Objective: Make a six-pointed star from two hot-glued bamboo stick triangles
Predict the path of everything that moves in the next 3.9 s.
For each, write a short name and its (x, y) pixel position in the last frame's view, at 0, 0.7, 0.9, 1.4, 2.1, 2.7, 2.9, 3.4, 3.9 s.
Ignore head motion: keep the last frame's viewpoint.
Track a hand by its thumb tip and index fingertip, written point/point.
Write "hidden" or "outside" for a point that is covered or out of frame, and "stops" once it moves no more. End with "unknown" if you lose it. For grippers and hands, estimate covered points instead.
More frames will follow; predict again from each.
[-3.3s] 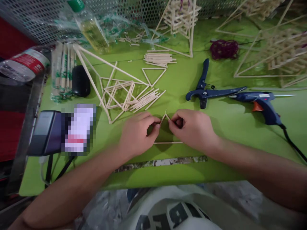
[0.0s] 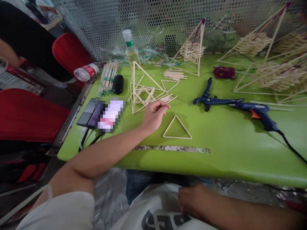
bamboo stick triangle: (177, 130) (177, 130) (177, 130) (178, 128) (180, 123) (179, 122) (180, 121) (183, 112) (178, 111)
left hand: (168, 107)/(170, 110) (164, 106)/(167, 107) (165, 107)/(168, 107) (167, 108)/(170, 109) (177, 119)/(177, 113) (176, 119)/(176, 115) (176, 119)/(176, 116) (177, 125)/(176, 120) (176, 121)/(174, 120)
right hand: (185, 203)/(185, 208) (187, 111)/(177, 115) (185, 110)/(178, 114) (183, 108)/(179, 111) (189, 104)/(183, 107) (182, 125)/(190, 126) (183, 124)/(192, 128) (184, 115)/(194, 122) (200, 97)/(197, 110)

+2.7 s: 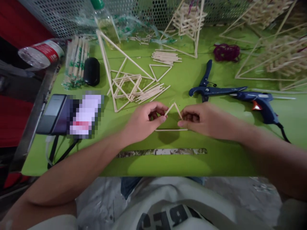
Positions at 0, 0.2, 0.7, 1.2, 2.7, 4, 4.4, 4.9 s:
bamboo stick triangle: (172, 121) (173, 120) (177, 110) (170, 108) (187, 105) (187, 106) (185, 105) (170, 113)
left hand: (168, 117)/(168, 112) (168, 117)/(168, 113) (169, 126)/(169, 118) (168, 121)/(165, 118) (160, 116)/(158, 101) (143, 101)/(145, 101) (154, 111)/(148, 100) (177, 135)/(177, 119)
right hand: (175, 124)/(184, 124) (176, 123)/(187, 126) (179, 116)/(190, 121) (201, 90)/(194, 106) (193, 107)/(193, 112) (190, 107)/(192, 110) (190, 106)/(192, 112) (177, 126)/(178, 125)

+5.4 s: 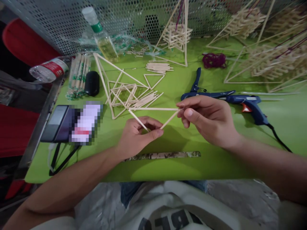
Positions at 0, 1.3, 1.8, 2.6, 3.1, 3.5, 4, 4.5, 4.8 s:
bamboo stick triangle: (154, 119) (157, 122) (158, 123) (156, 119) (151, 117) (154, 120) (154, 126) (154, 126) (158, 113)
left hand: (166, 135)/(163, 129) (166, 139)/(164, 133) (166, 137)/(165, 135) (165, 134)/(161, 130) (163, 130)/(161, 127) (164, 132)/(163, 131) (162, 132)/(164, 131) (163, 133)/(164, 130) (151, 122)/(145, 101)
right hand: (181, 110)/(178, 107) (202, 132)/(215, 129) outside/(258, 172) (194, 57)/(198, 72) (176, 112)/(173, 103) (178, 118)/(181, 110) (178, 122)/(180, 114) (175, 122)/(179, 114) (178, 111)/(182, 107)

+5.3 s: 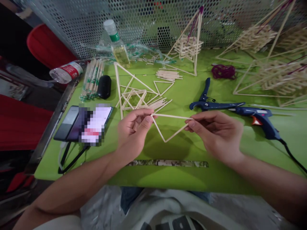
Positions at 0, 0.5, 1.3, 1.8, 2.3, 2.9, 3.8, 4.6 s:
bamboo stick triangle: (170, 125) (170, 127) (171, 127) (171, 127) (171, 127) (167, 129) (164, 155) (180, 179)
left hand: (155, 118)/(155, 112) (150, 115)/(153, 114) (144, 111)/(150, 110) (152, 113)/(155, 121) (154, 115)/(153, 121) (155, 119)/(156, 113) (172, 131)/(169, 133) (182, 159)/(178, 155)
right hand: (187, 122)/(192, 119) (186, 123)/(191, 120) (188, 122)/(193, 120) (188, 122)/(194, 120) (189, 120)/(194, 118) (182, 124)/(186, 121) (172, 145)/(174, 144) (172, 148)/(172, 144)

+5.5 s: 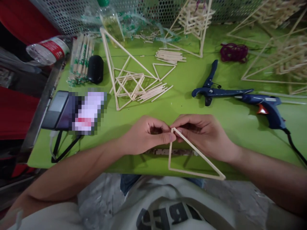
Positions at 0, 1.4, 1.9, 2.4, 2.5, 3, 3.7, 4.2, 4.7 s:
bamboo stick triangle: (189, 158) (181, 147) (182, 148) (182, 149) (181, 149) (182, 148) (186, 152) (180, 143) (176, 128)
left hand: (183, 147)/(171, 145) (183, 144)/(169, 142) (177, 134)/(174, 131) (178, 137)/(174, 133) (179, 138)/(174, 133) (179, 139)/(173, 127) (184, 141)/(172, 135) (181, 139)/(174, 131) (173, 134)/(178, 137)
right hand: (170, 132)/(171, 131) (176, 134)/(170, 137) (177, 130)/(176, 133) (176, 133)/(177, 134) (176, 133)/(177, 134) (176, 132)/(176, 131) (175, 136)/(177, 136) (179, 130)/(173, 133) (179, 132)/(183, 134)

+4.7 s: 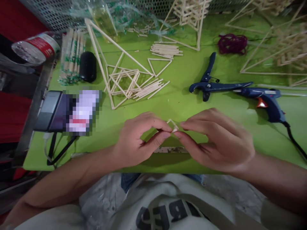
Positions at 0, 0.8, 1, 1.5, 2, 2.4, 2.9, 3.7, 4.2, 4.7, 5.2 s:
bamboo stick triangle: (172, 126) (159, 105) (171, 90) (176, 83) (179, 84) (180, 88) (175, 90) (187, 114) (182, 114) (179, 108) (184, 107)
left hand: (169, 132)/(174, 136) (146, 117)/(138, 104) (136, 100)/(142, 94) (150, 109)/(149, 108) (152, 107)/(150, 110) (151, 108)/(151, 113) (150, 108)/(149, 113) (156, 119)/(157, 121) (156, 113)/(155, 116) (135, 94)/(130, 86) (131, 94)/(128, 97)
right hand: (175, 130)/(179, 132) (180, 120)/(182, 126) (190, 110)/(190, 114) (194, 101)/(193, 105) (191, 101)/(190, 105) (187, 100)/(185, 104) (182, 106)/(187, 112) (214, 101)/(210, 102) (200, 100)/(204, 102) (196, 95)/(200, 100) (207, 89)/(210, 96)

